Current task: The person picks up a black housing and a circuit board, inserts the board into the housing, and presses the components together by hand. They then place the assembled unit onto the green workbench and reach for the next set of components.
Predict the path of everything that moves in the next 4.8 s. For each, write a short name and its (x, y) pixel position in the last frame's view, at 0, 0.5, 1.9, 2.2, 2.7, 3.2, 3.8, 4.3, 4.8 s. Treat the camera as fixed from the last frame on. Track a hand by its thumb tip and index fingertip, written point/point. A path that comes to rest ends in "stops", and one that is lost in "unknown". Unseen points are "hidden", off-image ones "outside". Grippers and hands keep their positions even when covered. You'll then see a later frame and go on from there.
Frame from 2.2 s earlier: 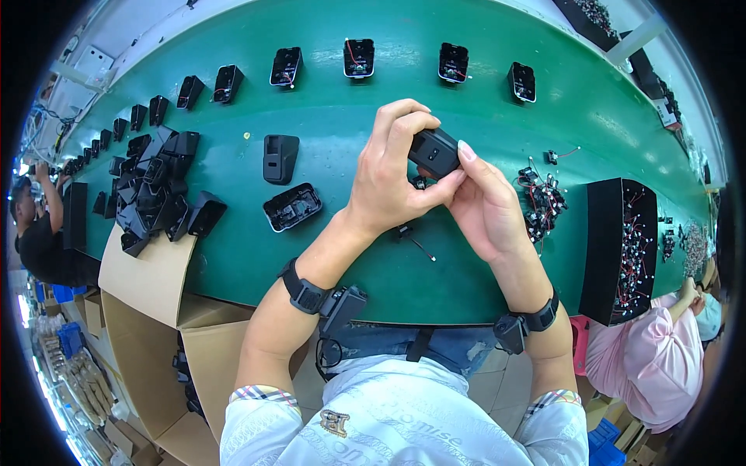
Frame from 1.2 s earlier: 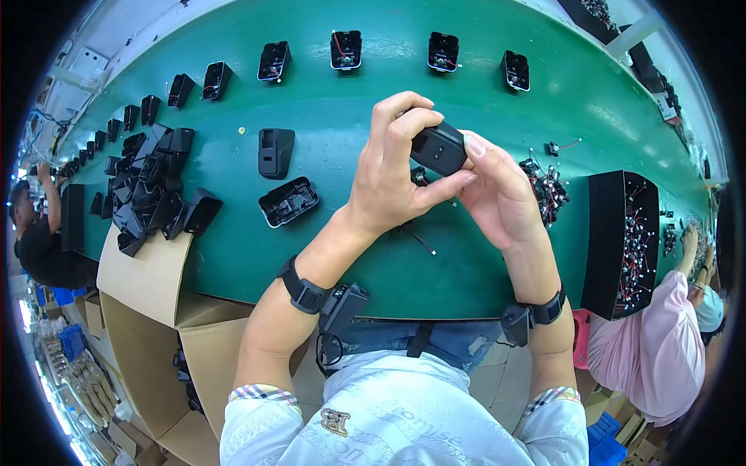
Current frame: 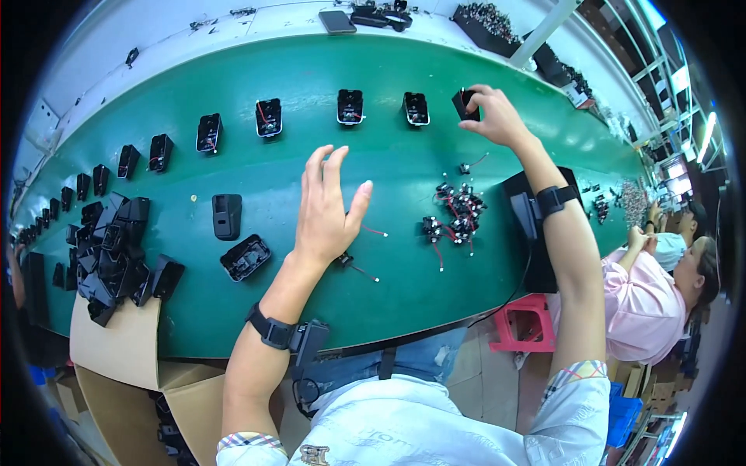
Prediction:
black plastic housing: (466, 106) (464, 111) (435, 109) stops
black plastic housing: (245, 257) (245, 257) hidden (251, 254) (311, 172) (336, 182) (336, 185) (336, 186) (344, 191)
small circuit board with red wire: hidden hidden hidden (347, 213) (360, 203) (360, 184) (355, 197) (360, 194) (366, 191)
left hand: (367, 187)/(343, 148) (367, 188)/(343, 157) (254, 197)/(238, 179) (267, 273)/(249, 243) (322, 186)/(299, 148) (344, 208)/(334, 160) (333, 200)/(346, 158) (328, 192)/(347, 162) (338, 209)/(354, 164)
right hand: (463, 125)/(472, 112) (461, 129)/(469, 116) (343, 217)/(341, 208) (351, 203)/(345, 191) (351, 209)/(350, 201) (367, 189)/(365, 175) (368, 205)/(366, 195) (373, 201)/(374, 191) (376, 195)/(374, 182)

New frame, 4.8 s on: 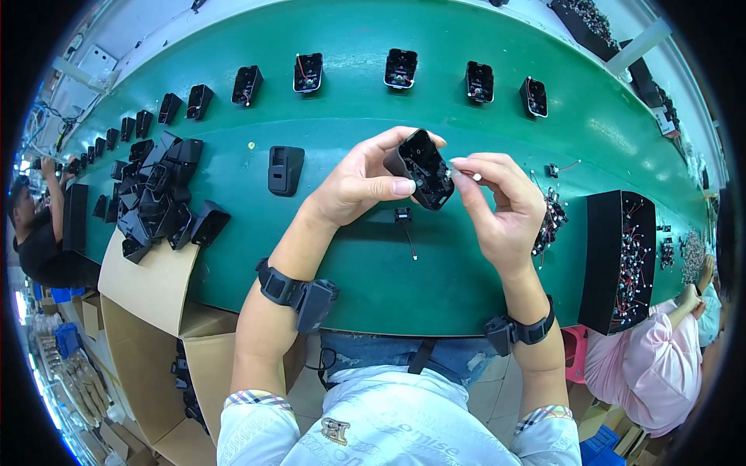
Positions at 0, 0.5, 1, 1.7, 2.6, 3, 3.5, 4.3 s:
small circuit board with red wire: (446, 174) (446, 176) (446, 180) (451, 175) (443, 182) (437, 183) (431, 188) hidden
left hand: (411, 188)/(437, 139) (410, 182)/(435, 138) (416, 188)/(440, 142) (413, 180)/(438, 141) (414, 180)/(441, 144) (416, 181)/(440, 145) (419, 179)/(446, 149) (434, 165)/(442, 157)
right hand: (456, 180)/(458, 165) (455, 182)/(463, 178) (450, 185)/(448, 171) (461, 181)/(463, 172) (450, 184)/(460, 190) (443, 185)/(455, 186) (442, 185)/(445, 179) (436, 216)/(443, 200)

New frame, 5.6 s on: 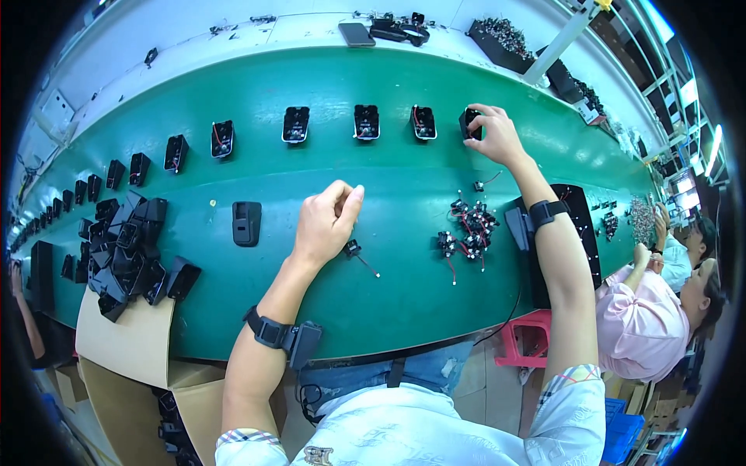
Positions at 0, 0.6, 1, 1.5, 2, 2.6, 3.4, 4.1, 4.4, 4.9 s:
black plastic housing: (471, 125) (468, 127) (469, 129) (451, 134) stops
black plastic housing: (246, 223) (246, 223) (246, 223) (246, 223) (269, 204) (343, 213) (362, 236) (362, 224) (360, 225) (356, 213)
small circuit board with red wire: (352, 248) (352, 248) (352, 248) (352, 248) (356, 235) (366, 217) (385, 204) (377, 198) (376, 200) (355, 228)
left hand: (360, 190)/(354, 206) (363, 190)/(355, 209) (364, 193)/(355, 207) (307, 169)/(294, 169) (284, 202)/(260, 179) (332, 175)/(354, 178) (372, 199)/(384, 211) (378, 212)/(377, 198) (375, 210)/(376, 199) (338, 179)/(365, 184)
right hand: (470, 142)/(474, 131) (471, 145)/(472, 135) (473, 148)/(473, 136) (443, 191)/(438, 168) (359, 232)/(349, 223) (375, 217)/(363, 200) (392, 208)/(387, 194) (386, 211)/(385, 195) (388, 208)/(388, 199) (368, 233)/(369, 226)

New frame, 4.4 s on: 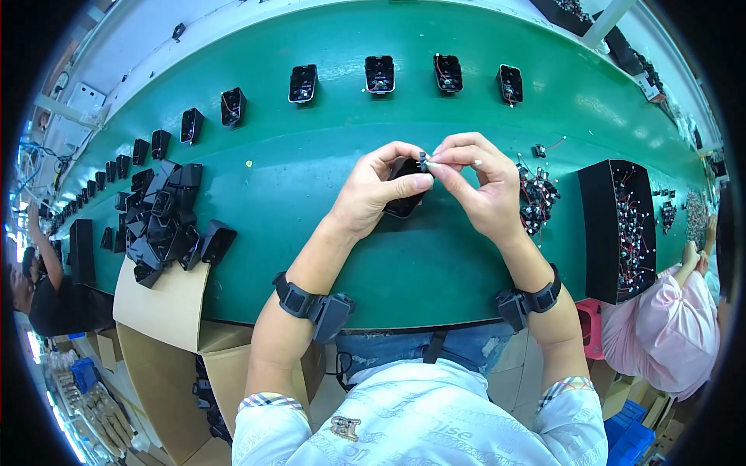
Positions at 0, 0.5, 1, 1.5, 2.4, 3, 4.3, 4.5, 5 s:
black plastic housing: (404, 188) (400, 174) (407, 179) (397, 169) (410, 175) (423, 175) (541, 89) stops
small circuit board with red wire: (423, 160) (399, 191) (401, 192) (393, 178) hidden hidden hidden hidden hidden
left hand: (423, 171)/(425, 159) (380, 136)/(413, 142) (394, 143)/(418, 150) (381, 132)/(406, 139) (409, 143)/(418, 136) (409, 139)/(411, 116) (408, 151)/(411, 150) (410, 154)/(411, 154) (412, 157)/(409, 158)
right hand: (438, 170)/(437, 159) (414, 196)/(415, 189) (415, 198)/(418, 192) (404, 212)/(405, 187) (425, 195)/(423, 191) (438, 197)/(440, 187) (549, 108)/(548, 100) stops

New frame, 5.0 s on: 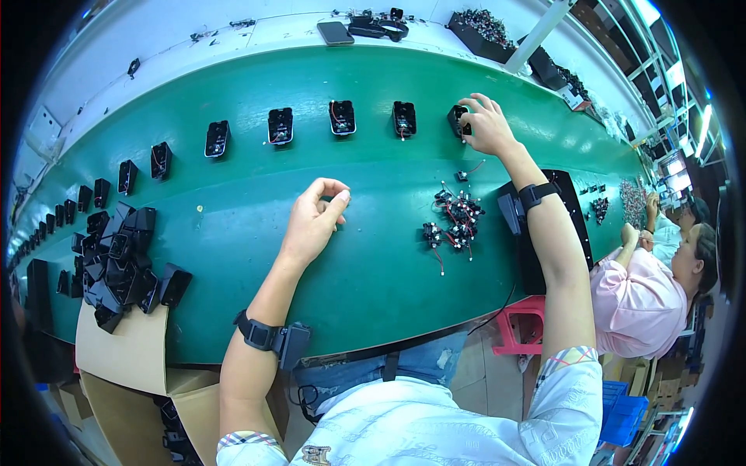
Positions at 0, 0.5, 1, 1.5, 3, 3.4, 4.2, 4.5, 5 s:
black plastic housing: (459, 121) (432, 118) stops
black plastic housing: (174, 284) (174, 284) (174, 284) hidden (352, 207) (335, 207) (349, 221) (339, 207) (288, 190)
small circuit board with red wire: hidden hidden hidden hidden (479, 157) (395, 186) (373, 198) (338, 270) (338, 270)
left hand: (347, 193)/(345, 194) (336, 195)/(338, 194) (323, 194)/(323, 189) (181, 247)/(164, 228) (341, 197)/(341, 182) (320, 183)/(325, 173) (341, 200)/(355, 189) (344, 192)/(351, 187) (298, 157)/(301, 161)
right hand: (470, 137)/(467, 128) (451, 140)/(454, 125) (404, 192)/(409, 184) (403, 194)/(407, 185) (415, 147)/(416, 138) (347, 179)/(354, 165) (362, 199)/(357, 190) (352, 210)/(350, 197) (338, 266)/(323, 250)

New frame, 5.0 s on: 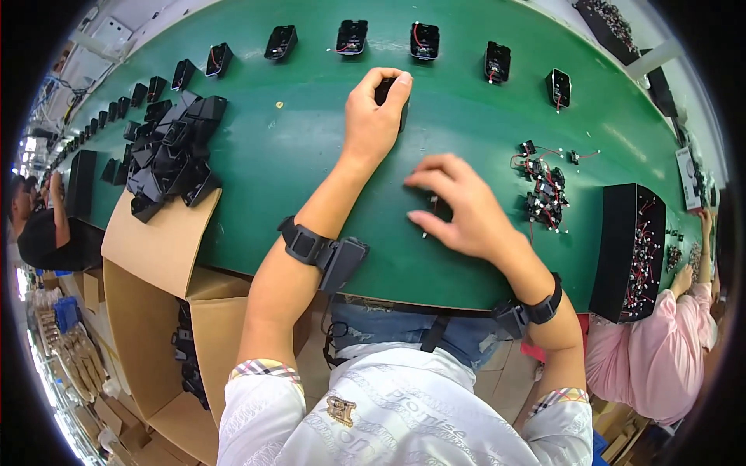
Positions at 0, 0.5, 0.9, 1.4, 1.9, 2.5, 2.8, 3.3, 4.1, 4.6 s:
black plastic housing: (392, 103) (407, 106) (443, 134) (463, 143) (450, 145) (468, 145) (476, 150) (464, 130) (472, 124) (475, 130)
small circuit board with red wire: (434, 203) (438, 190) (495, 133) (504, 134) (510, 138) (534, 132) (499, 125) (478, 131) (478, 132) (487, 140)
left hand: (408, 73)/(410, 80) (409, 94)/(408, 77) (430, 123)/(431, 114) (446, 142)/(441, 127) (432, 135)/(433, 122) (447, 132)/(454, 122) (465, 181)/(470, 113) (462, 160)/(460, 97) (466, 156)/(464, 89) (480, 175)/(476, 94)
right hand: (424, 207)/(413, 184) (445, 200)/(436, 183) (461, 144)/(467, 134) (458, 129)/(460, 131) (462, 135)/(463, 129) (484, 139)/(488, 133) (483, 140)/(489, 138) (472, 147)/(479, 141) (468, 151)/(475, 144) (473, 155)/(472, 146)

